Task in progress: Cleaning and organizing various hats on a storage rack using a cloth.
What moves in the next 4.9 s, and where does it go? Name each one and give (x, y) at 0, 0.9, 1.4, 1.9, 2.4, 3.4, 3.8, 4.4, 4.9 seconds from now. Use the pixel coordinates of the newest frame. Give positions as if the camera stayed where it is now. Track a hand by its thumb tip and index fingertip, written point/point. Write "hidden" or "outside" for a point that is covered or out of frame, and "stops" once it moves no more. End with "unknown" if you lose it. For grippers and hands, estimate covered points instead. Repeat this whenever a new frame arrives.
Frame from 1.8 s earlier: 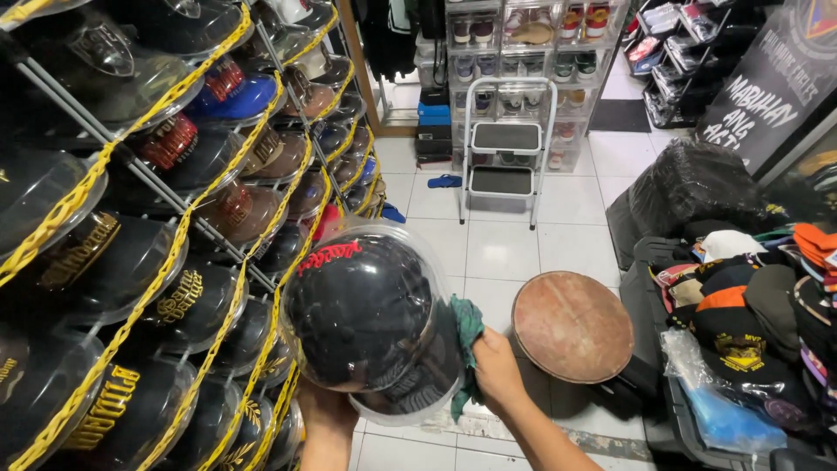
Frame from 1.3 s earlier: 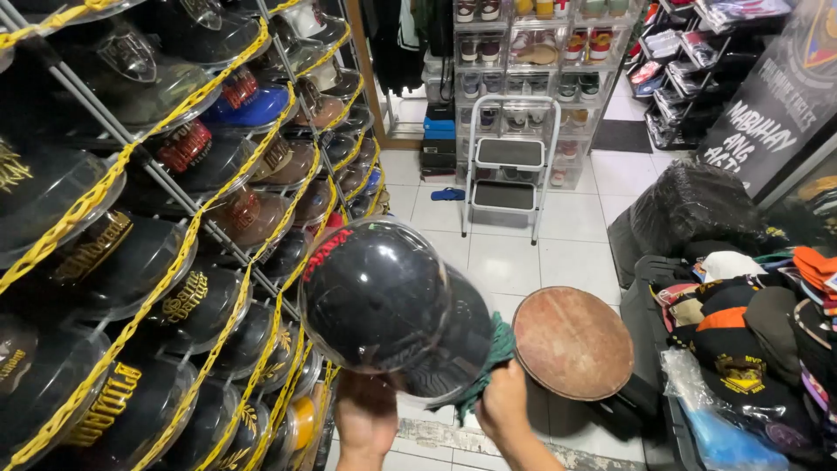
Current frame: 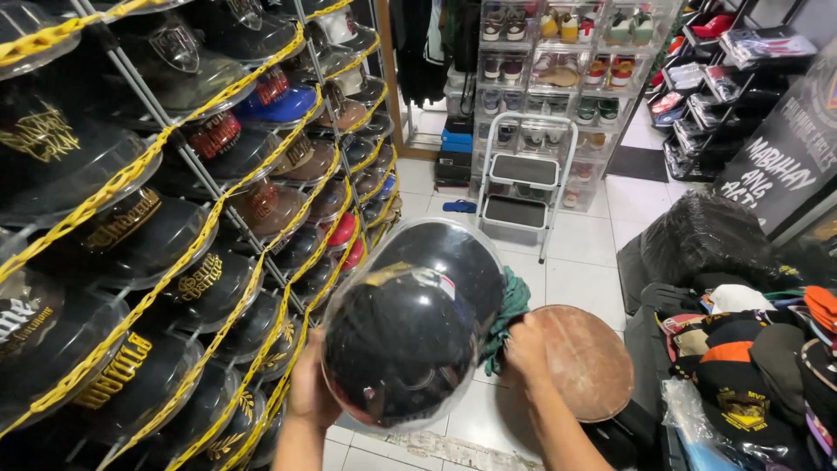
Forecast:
black cap in clear plastic case: (411, 323) (403, 304) (368, 285) (386, 300) (355, 342) outside outside hidden hidden
green cleaning cloth: (507, 314) (467, 355) (409, 390) (475, 349) (450, 376) outside outside outside outside
left hand: (308, 330)/(351, 311) (355, 352)/(337, 334) (306, 335)/(316, 324) (317, 341)/(337, 304) (293, 375)/(304, 366) outside outside outside unknown
right hand: (510, 330)/(511, 327) (472, 335)/(464, 336) (426, 364)/(416, 363) (475, 343)/(462, 337) (451, 376)/(447, 364) outside outside outside outside

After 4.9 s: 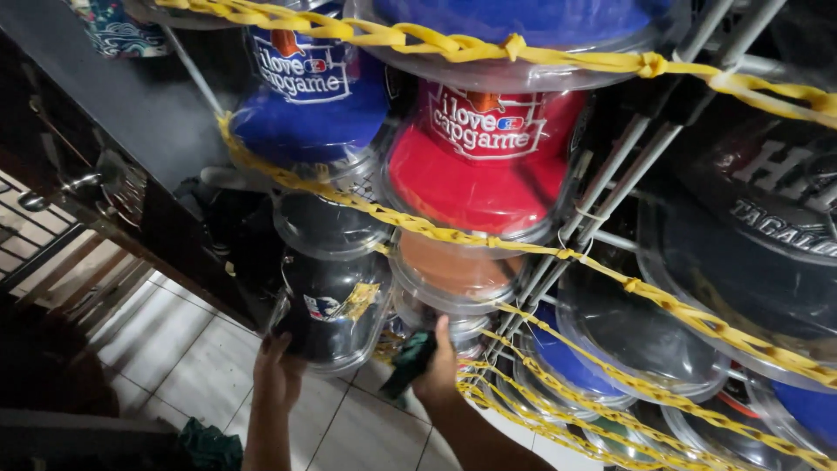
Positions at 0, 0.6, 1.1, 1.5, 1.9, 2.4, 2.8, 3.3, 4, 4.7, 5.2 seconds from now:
black cap in clear plastic case: (332, 309) (338, 303) (345, 290) (354, 283) (356, 283) (351, 284) (349, 290) (355, 282) stops
green cleaning cloth: (409, 362) (402, 365) (410, 358) (407, 361) (413, 361) (440, 422) (431, 375) (437, 378) (431, 381) (421, 387) (414, 396)
yellow braided cord: hidden hidden hidden (371, 330) (371, 330) (371, 330) (371, 330) (371, 330) (394, 327) stops
left hand: (291, 337)/(285, 307) (299, 318)/(299, 294) (311, 286)/(312, 277) (324, 270)/(319, 269) (324, 270)/(323, 261) (333, 285)/(338, 295) (330, 294)/(332, 301) (336, 276)/(335, 289) (312, 298)/(334, 295) (301, 280)/(288, 277) (309, 288)/(298, 274)
right hand: (440, 317)/(420, 329) (438, 330)/(422, 319) (437, 325)/(421, 316) (436, 325)/(422, 313) (435, 326)/(422, 316) (450, 381)/(451, 385) (475, 343)/(451, 331) (466, 341)/(457, 344) (465, 349)/(433, 343) (429, 343)/(433, 356) (438, 347)/(445, 362)

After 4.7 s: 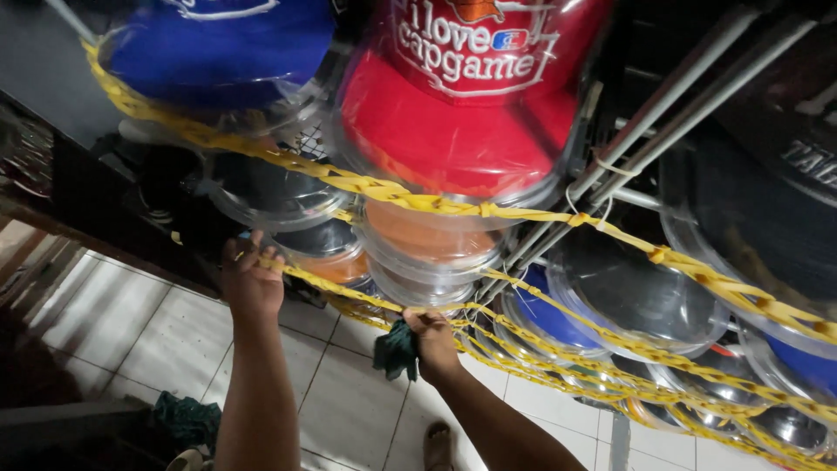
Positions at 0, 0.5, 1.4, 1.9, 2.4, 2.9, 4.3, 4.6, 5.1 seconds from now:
orange cap in clear plastic case: (333, 268) (333, 268) (333, 268) (333, 268) (330, 269) (316, 274) outside outside outside
green cleaning cloth: (396, 351) (389, 362) (415, 357) (408, 343) (416, 345) (415, 340) outside outside outside
left hand: (252, 249)/(237, 247) (263, 257)/(247, 242) (384, 360)/(387, 326) (310, 327)/(312, 307) (359, 300)/(355, 297) (303, 293)/(308, 287) (452, 431)/(456, 417) (564, 420)/(592, 457) outside
right hand: (401, 305)/(407, 318) (412, 309)/(419, 324) (420, 329)/(425, 326) (414, 313)/(412, 319) (431, 315)/(421, 324) (447, 327)/(438, 316) (600, 456)/(586, 448) outside outside

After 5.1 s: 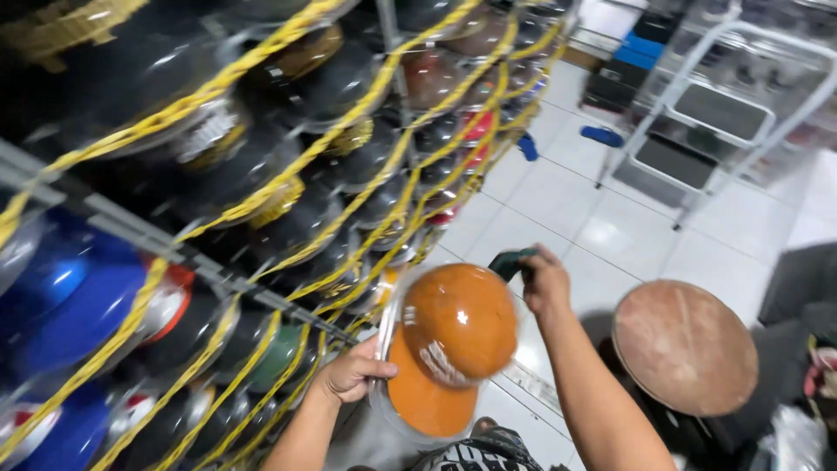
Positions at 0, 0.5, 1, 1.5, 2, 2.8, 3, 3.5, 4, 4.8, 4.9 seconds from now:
orange cap in clear plastic case: (442, 345) (464, 301) (472, 312) (468, 270) (511, 235) (513, 278) (502, 287) (507, 334) (498, 353) (507, 230) (516, 224)
green cleaning cloth: (511, 264) (506, 291) (527, 252) (535, 283) (543, 263) (571, 323) (562, 325) (577, 313) (536, 293) (575, 308) (575, 299)
left hand: (395, 368)/(408, 335) (439, 322)/(445, 290) (453, 311)/(468, 284) (460, 291)/(471, 252) (460, 258)/(481, 241) (440, 270)/(457, 253) (426, 251)/(434, 239) (446, 260)/(453, 269) (510, 270)/(504, 282) (408, 215)/(415, 218) (416, 238)/(423, 236)
right hand: (523, 259)/(532, 245) (511, 294)/(510, 283) (528, 265)/(528, 254) (499, 290)/(499, 286) (476, 282)/(478, 255) (572, 283)/(558, 285) (569, 287)/(551, 287) (587, 287)/(563, 281) (541, 285)/(528, 294) (622, 269)/(592, 263) (628, 268)/(602, 259)

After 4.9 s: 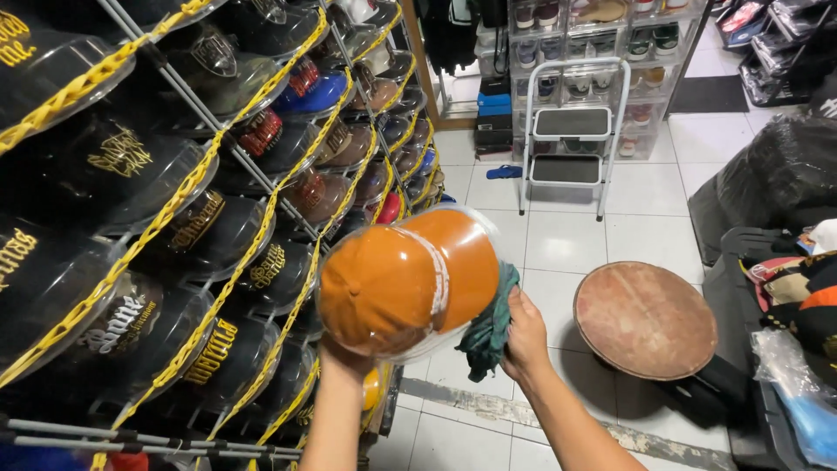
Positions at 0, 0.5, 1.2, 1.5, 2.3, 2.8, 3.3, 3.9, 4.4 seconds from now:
orange cap in clear plastic case: (408, 288) (433, 355) (434, 334) (441, 320) (453, 346) (445, 352) (438, 353) (469, 355) (432, 337)
green cleaning cloth: (489, 327) (494, 309) (521, 304) (532, 284) (542, 284) (508, 317) (495, 304) (519, 285) (477, 334)
left hand: (344, 333)/(354, 329) (375, 289)/(372, 257) (329, 278)/(345, 290) (347, 324)/(363, 319) (389, 359)/(405, 316) (423, 370)/(432, 339) (411, 367)/(411, 316) (403, 392)/(416, 323) (387, 372)/(392, 312)
right hand: (514, 283)/(494, 284) (497, 296)/(495, 319) (522, 292)/(509, 305) (532, 294)/(524, 285) (543, 267)/(529, 275) (463, 328)/(463, 322) (450, 318)/(449, 311) (517, 274)/(518, 286) (435, 350)/(435, 333)

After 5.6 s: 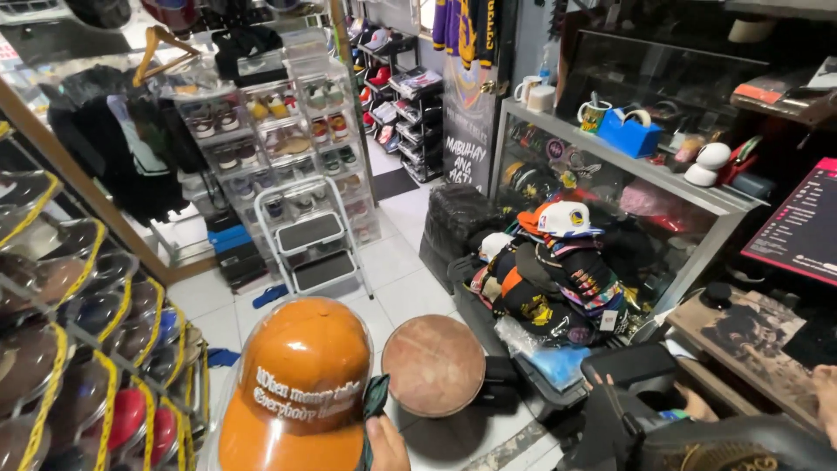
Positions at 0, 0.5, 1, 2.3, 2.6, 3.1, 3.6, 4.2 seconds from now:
orange cap in clear plastic case: (301, 390) (354, 364) (331, 421) (275, 399) (252, 407) (254, 414) (275, 433) outside
green cleaning cloth: (375, 396) (414, 323) (370, 362) (373, 398) (311, 392) (353, 401) (345, 388) hidden
right hand: (372, 414)/(373, 410) (408, 338)/(398, 335) (363, 356)/(368, 368) (362, 361)/(361, 361) (312, 415)/(310, 412) (357, 417)/(355, 421) (346, 395)/(342, 400) (343, 374)/(341, 380)

